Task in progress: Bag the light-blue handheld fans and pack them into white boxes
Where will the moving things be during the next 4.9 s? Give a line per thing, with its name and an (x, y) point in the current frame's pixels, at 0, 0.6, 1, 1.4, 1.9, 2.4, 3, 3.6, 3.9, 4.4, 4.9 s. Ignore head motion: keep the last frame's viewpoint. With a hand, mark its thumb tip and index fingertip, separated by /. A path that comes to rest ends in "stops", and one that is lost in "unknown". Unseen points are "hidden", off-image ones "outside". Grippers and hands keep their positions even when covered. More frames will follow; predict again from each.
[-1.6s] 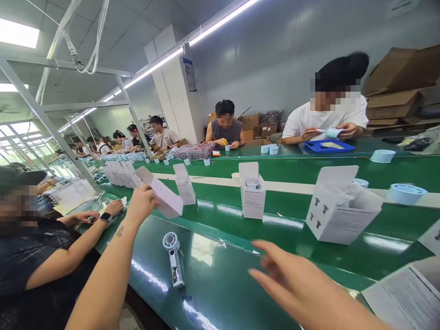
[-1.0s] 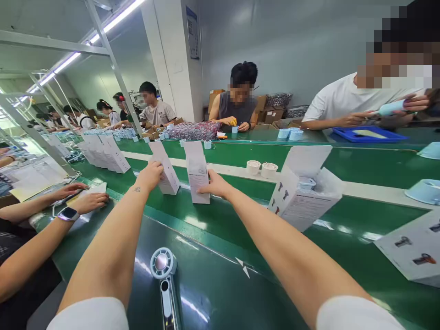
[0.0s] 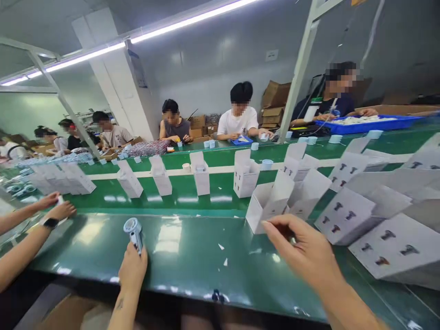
light-blue handheld fan: (135, 236) outside outside outside outside outside outside outside outside outside (188, 321)
left hand: (142, 247)/(135, 244) outside outside outside outside outside outside outside outside outside (211, 315)/(188, 280)
right hand: (262, 228)/(264, 234) outside outside outside outside outside outside outside outside outside (209, 311)/(200, 297)

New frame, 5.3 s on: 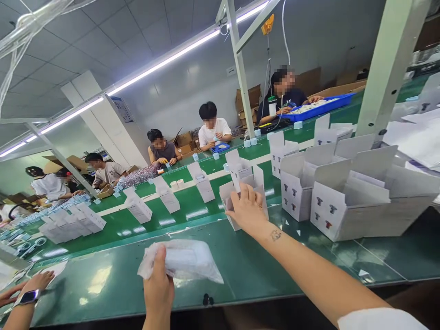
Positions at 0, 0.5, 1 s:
light-blue handheld fan: (181, 260) (175, 236) (199, 219)
bubble wrap bag: (181, 261) (174, 237) (196, 221)
white product box: (234, 204) (223, 209) (220, 238)
left hand: (161, 246)/(162, 244) (153, 223)/(153, 220) (183, 218)/(179, 215)
right hand: (230, 208)/(233, 197) (227, 222)/(225, 213) (220, 239)/(216, 216)

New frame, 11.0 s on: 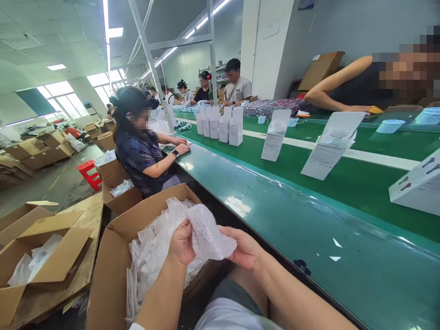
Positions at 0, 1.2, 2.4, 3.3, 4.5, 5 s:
bubble wrap bag: (208, 234) (228, 228) (228, 231) (214, 244) hidden hidden
left hand: (191, 219)/(197, 216) (213, 231)/(215, 227) (184, 227)/(182, 227) (198, 263)/(209, 241) unknown
right hand: (219, 225)/(214, 229) (230, 231)/(238, 241) (250, 244)/(239, 234) (220, 226)/(224, 233) unknown

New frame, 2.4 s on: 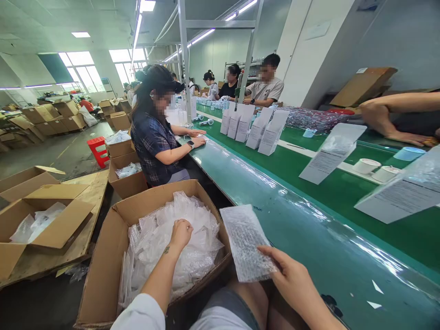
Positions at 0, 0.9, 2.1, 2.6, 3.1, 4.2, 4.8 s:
bubble wrap bag: (246, 242) (233, 255) hidden hidden hidden hidden hidden
left hand: (193, 225)/(191, 225) (210, 270)/(230, 252) unknown
right hand: (274, 264)/(258, 248) (247, 238)/(246, 246) unknown

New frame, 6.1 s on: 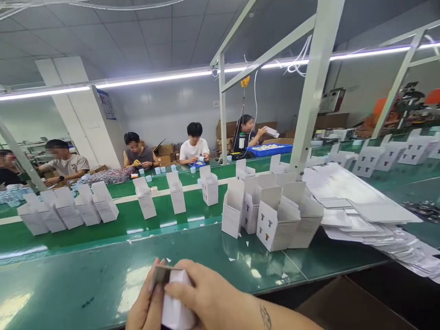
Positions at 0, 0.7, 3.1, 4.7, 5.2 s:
white printed folding box: (175, 298) (203, 325) (265, 231) hidden hidden
white product box: (87, 206) (87, 206) (87, 206) (106, 202) (110, 205)
right hand: (184, 329)/(167, 291) (201, 321)/(175, 277) (265, 245)/(269, 233) unknown

